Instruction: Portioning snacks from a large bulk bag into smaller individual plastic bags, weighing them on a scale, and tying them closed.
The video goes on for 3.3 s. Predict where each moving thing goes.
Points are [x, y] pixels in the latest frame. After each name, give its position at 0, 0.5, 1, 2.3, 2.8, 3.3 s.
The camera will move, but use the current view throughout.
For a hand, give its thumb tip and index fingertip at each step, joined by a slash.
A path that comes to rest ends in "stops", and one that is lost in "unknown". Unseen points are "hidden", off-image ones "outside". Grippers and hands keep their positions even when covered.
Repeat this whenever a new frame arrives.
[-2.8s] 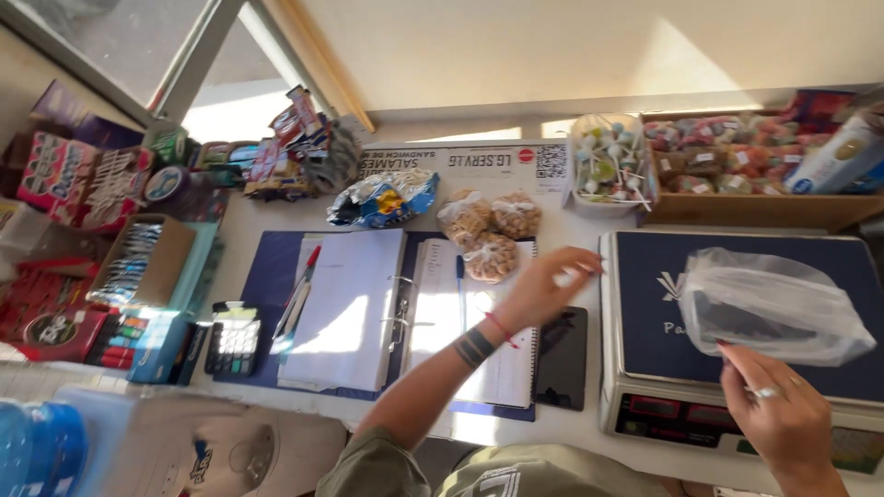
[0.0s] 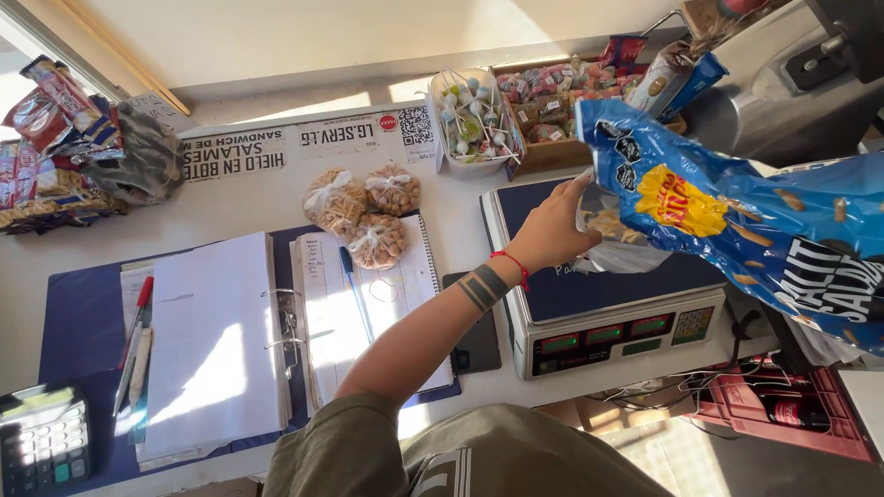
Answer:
large blue snack bag: hidden hidden [743, 217] [741, 198] [758, 194] [774, 190]
clear plastic bag for snack sticks: [617, 237] [605, 227] [589, 231] [573, 230] [605, 229] [599, 199]
left hand: [600, 237]/[586, 180] [594, 239]/[577, 163] [580, 207]/[539, 135] [559, 199]/[535, 172] [615, 196]/[621, 165] [581, 201]/[575, 145]

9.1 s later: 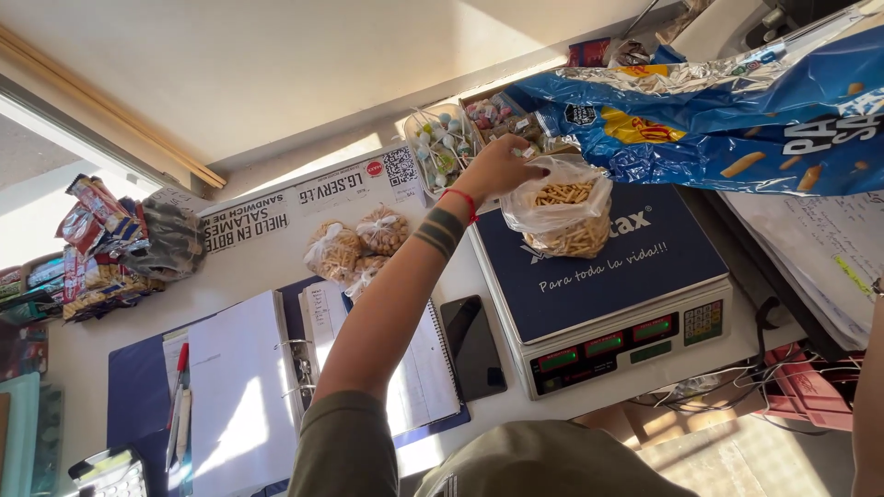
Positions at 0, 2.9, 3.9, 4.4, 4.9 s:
large blue snack bag: hidden [629, 90] [620, 94] [595, 95] [608, 90]
left hand: [548, 173]/[533, 144] [508, 169]/[503, 152] [504, 170]/[497, 149] [496, 172]/[491, 152] [497, 169]/[491, 149]

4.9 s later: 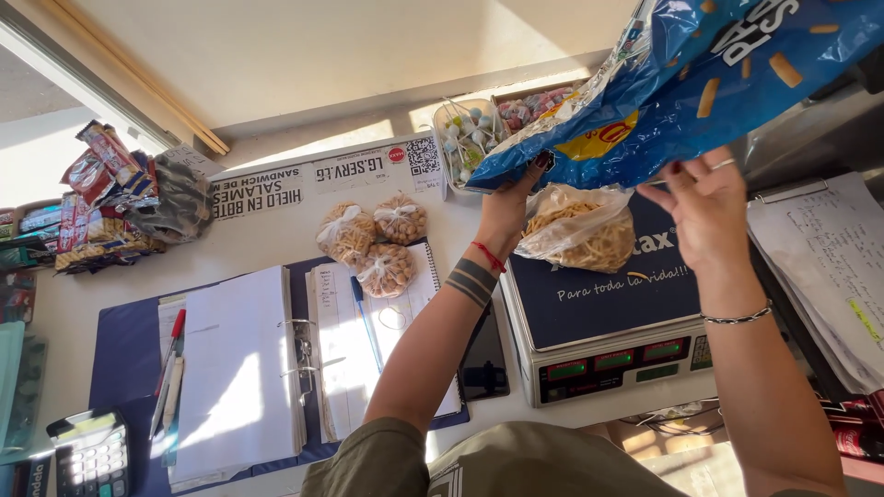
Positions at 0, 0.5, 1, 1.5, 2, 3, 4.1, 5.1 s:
large blue snack bag: [670, 97] [693, 109] [717, 101] [705, 107] [653, 90] [653, 87] [436, 93] [369, 215]
left hand: [540, 164]/[534, 144] [525, 223]/[515, 237] [563, 173]/[557, 187] [545, 173]/[544, 156] [540, 150]/[536, 137] [536, 154]/[520, 127] [406, 178]/[392, 163] [327, 315]/[319, 297]
right hand: [676, 164]/[697, 137] [660, 179]/[672, 194] [685, 171]/[691, 174] [673, 171]/[679, 162] [651, 168]/[658, 159] [649, 174]/[655, 174] [698, 273]/[703, 270] [566, 247]/[576, 220]

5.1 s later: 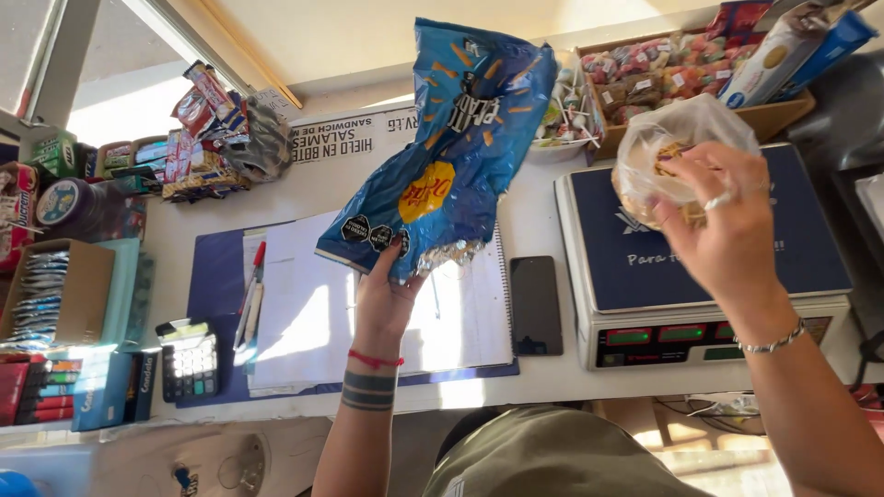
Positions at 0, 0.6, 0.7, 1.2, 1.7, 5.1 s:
large blue snack bag: [445, 152] [431, 383] [503, 472] outside outside hidden
left hand: [398, 244]/[389, 230] [346, 338]/[304, 268] [463, 412]/[471, 374] outside outside unknown
right hand: [652, 195]/[669, 163] [533, 413]/[516, 381] outside/[576, 486] outside outside outside

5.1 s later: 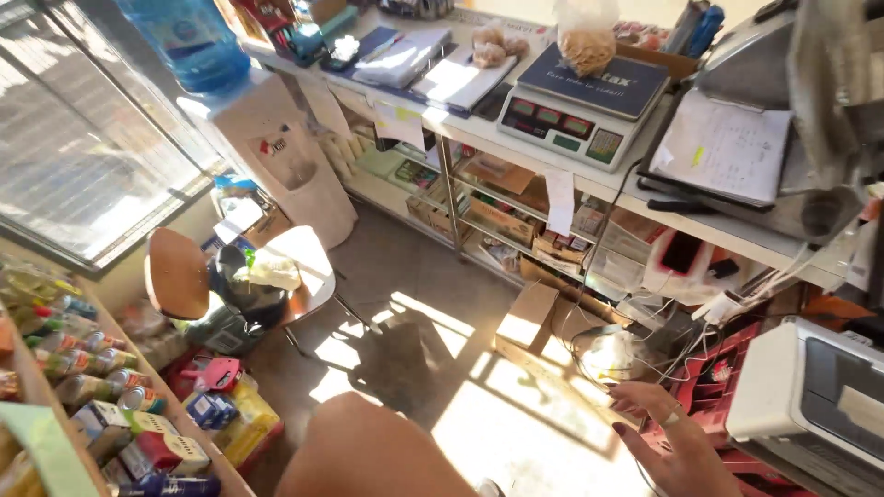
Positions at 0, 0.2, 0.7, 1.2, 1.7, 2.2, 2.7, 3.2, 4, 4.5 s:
clear plastic bag for snack sticks: [586, 37] [586, 37] [586, 37] [592, 41] [583, 50] [572, 50] [557, 59] [556, 72] stops
right hand: [620, 431]/[611, 391] [575, 360]/[568, 332] [561, 123]/[557, 117] [577, 38]/[580, 40] [591, 42]/[592, 34] [602, 33]/[595, 40] [564, 45]/[562, 42] [577, 17]/[574, 20] [555, 31]/[561, 11] [552, 27]/[561, 23]

